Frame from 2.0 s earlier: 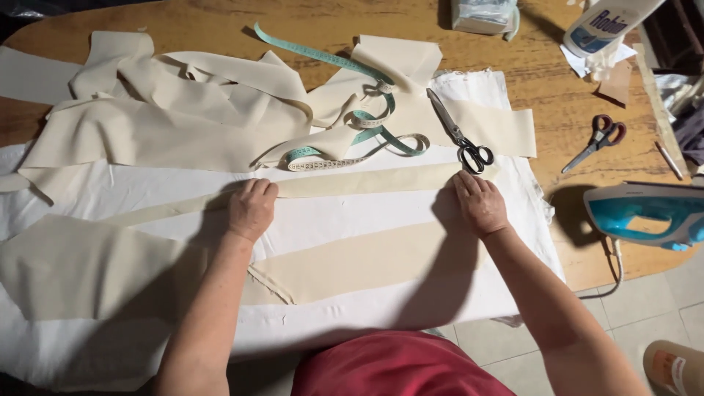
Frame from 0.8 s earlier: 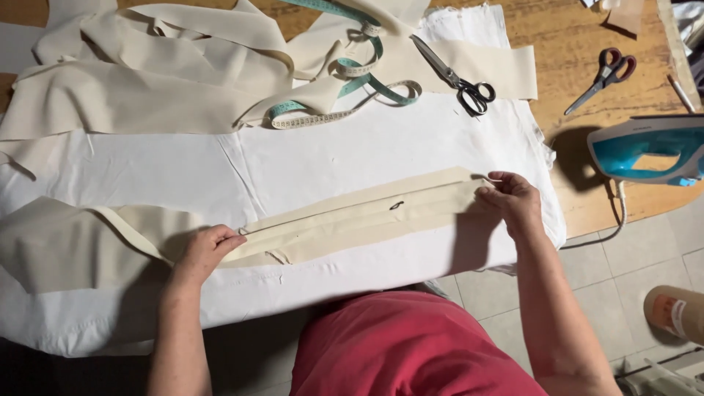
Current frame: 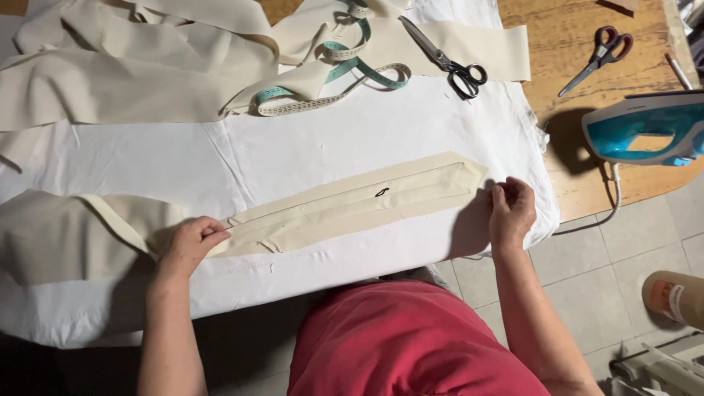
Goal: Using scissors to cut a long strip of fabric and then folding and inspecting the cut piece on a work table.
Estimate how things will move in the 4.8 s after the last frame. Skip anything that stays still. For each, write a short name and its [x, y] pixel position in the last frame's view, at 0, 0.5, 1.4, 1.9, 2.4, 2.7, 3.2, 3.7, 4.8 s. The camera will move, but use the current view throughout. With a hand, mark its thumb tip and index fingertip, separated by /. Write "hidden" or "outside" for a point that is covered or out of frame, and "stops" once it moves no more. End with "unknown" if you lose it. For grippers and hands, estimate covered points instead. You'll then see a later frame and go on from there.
narrow cream necktie with black mark: [280, 223] [279, 224] [275, 224] [262, 187] [196, 144] stops
wide beige tie-shaped fabric piece: [297, 240] [297, 240] [297, 240] [297, 240] [297, 240] [297, 240] [297, 240] [297, 240] [231, 238]
left hand: [230, 235]/[223, 231] [225, 239]/[221, 234] [220, 237]/[218, 232] [201, 192]/[197, 186] [117, 171]/[100, 166] [266, 216]/[255, 200] [274, 222]/[260, 212] [274, 223]/[259, 213] [161, 242]/[154, 231]
right hand: [497, 188]/[511, 179] [466, 201]/[476, 195] [447, 208]/[453, 191] [450, 203]/[461, 182] [455, 203]/[458, 189] [453, 186]/[455, 171] [418, 188]/[439, 152] [424, 190]/[450, 154] [450, 177]/[462, 167]

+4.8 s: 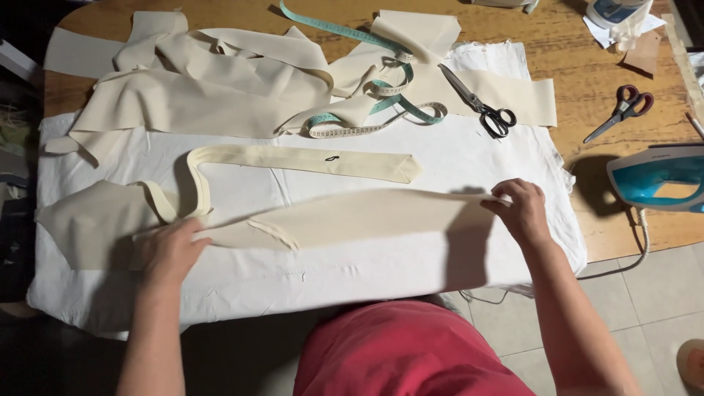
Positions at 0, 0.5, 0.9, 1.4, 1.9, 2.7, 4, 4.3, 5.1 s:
narrow cream necktie with black mark: [251, 156] [251, 156] [251, 156] [263, 160] [265, 161] stops
wide beige tie-shaped fabric piece: [303, 223] [309, 257] stops
left hand: [209, 240]/[204, 229] [196, 287]/[210, 280] [352, 197]/[351, 188] [407, 188]/[387, 176] [380, 191]/[375, 190] [397, 195]/[396, 199] [398, 188]/[385, 185] [382, 183]/[368, 181] [371, 175]/[364, 164]
right hand: [483, 205]/[495, 197] [503, 247]/[493, 241] [431, 182]/[439, 162] [409, 187]/[412, 179] [388, 204]/[397, 203] [399, 198]/[402, 179] [411, 206]/[410, 203] [412, 199]/[414, 199] [410, 204]/[417, 193]

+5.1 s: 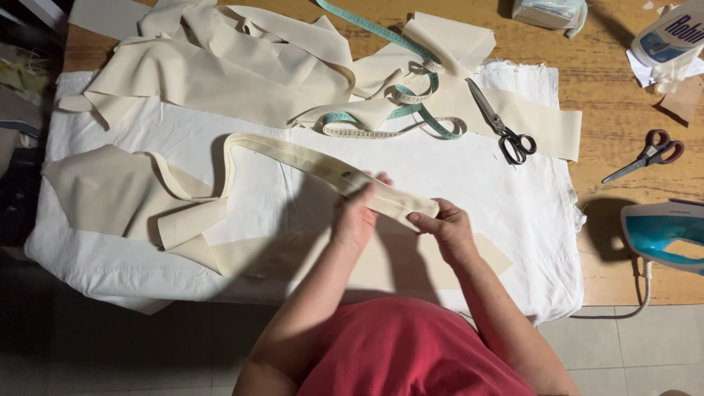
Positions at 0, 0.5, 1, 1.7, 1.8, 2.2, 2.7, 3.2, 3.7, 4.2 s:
narrow cream necktie with black mark: [277, 150] [289, 170] stops
left hand: [375, 183]/[371, 171] [265, 154]/[262, 148] [270, 166]/[264, 158] [301, 249]/[274, 219] [296, 250]/[280, 227] [279, 244]/[271, 233] [276, 239]/[280, 234] [470, 313]/[487, 276] [483, 301]/[482, 269] [475, 196]/[479, 198]
right hand: [411, 218]/[419, 208] [452, 193]/[466, 188] [412, 208]/[422, 180] [509, 259]/[518, 237] [474, 271]/[489, 243] [536, 275]/[545, 263] [516, 268]/[526, 270] [525, 270]/[531, 271] outside outside

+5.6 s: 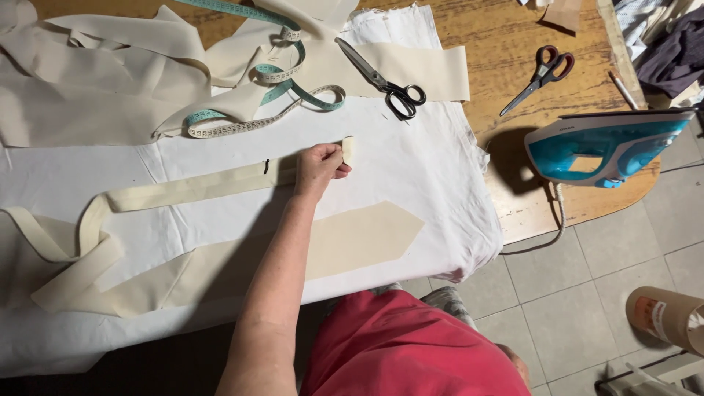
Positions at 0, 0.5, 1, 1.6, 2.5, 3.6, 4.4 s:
left hand: [341, 151]/[342, 149] [341, 154]/[344, 150] [348, 170]/[347, 163] [362, 189]/[362, 165] [383, 238]/[385, 216] [382, 210]/[389, 204] [384, 210]/[380, 214]

